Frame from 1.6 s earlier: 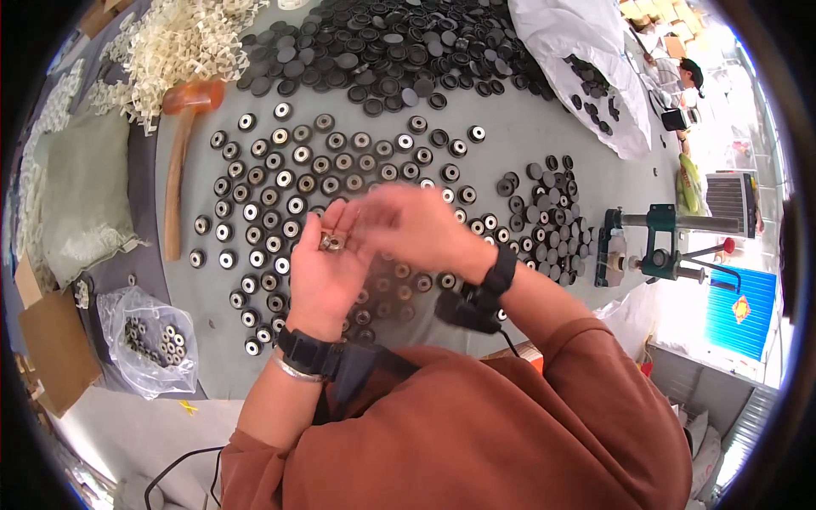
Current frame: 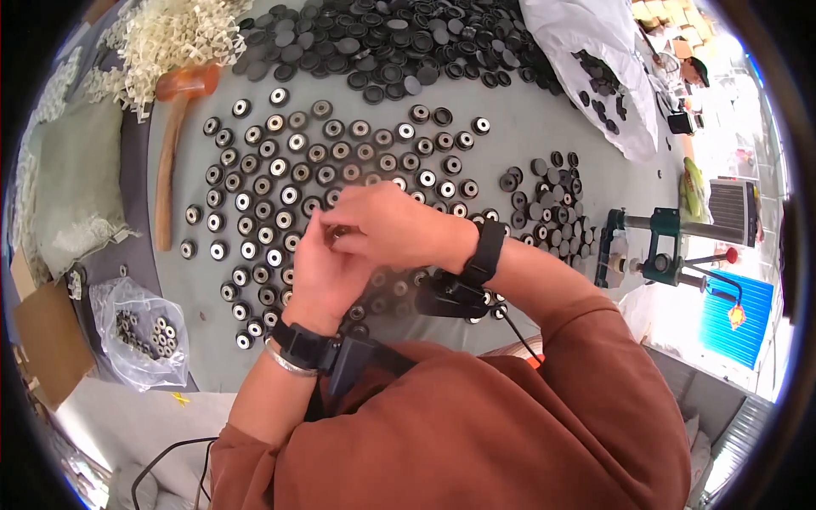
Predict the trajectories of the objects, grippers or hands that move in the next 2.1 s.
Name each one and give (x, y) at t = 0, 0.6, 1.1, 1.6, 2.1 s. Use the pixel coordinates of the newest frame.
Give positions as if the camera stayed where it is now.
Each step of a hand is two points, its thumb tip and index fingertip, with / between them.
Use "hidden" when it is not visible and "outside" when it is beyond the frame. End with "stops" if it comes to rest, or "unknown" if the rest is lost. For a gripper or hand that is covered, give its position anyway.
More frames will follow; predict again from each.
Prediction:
small bunch of metal washers: (337, 233) (346, 254) (345, 249) (327, 250) hidden
black plastic cap: (442, 116) (440, 114) (441, 117) (435, 95) (435, 95)
left hand: (317, 209)/(356, 202) (321, 219)/(359, 223) (325, 214)/(360, 218) (302, 219)/(337, 218) (308, 207)/(365, 202)
right hand: (347, 244)/(335, 223) (437, 119)/(448, 108) (434, 128)/(447, 117) (434, 90)/(432, 85) (364, 254)/(342, 244)

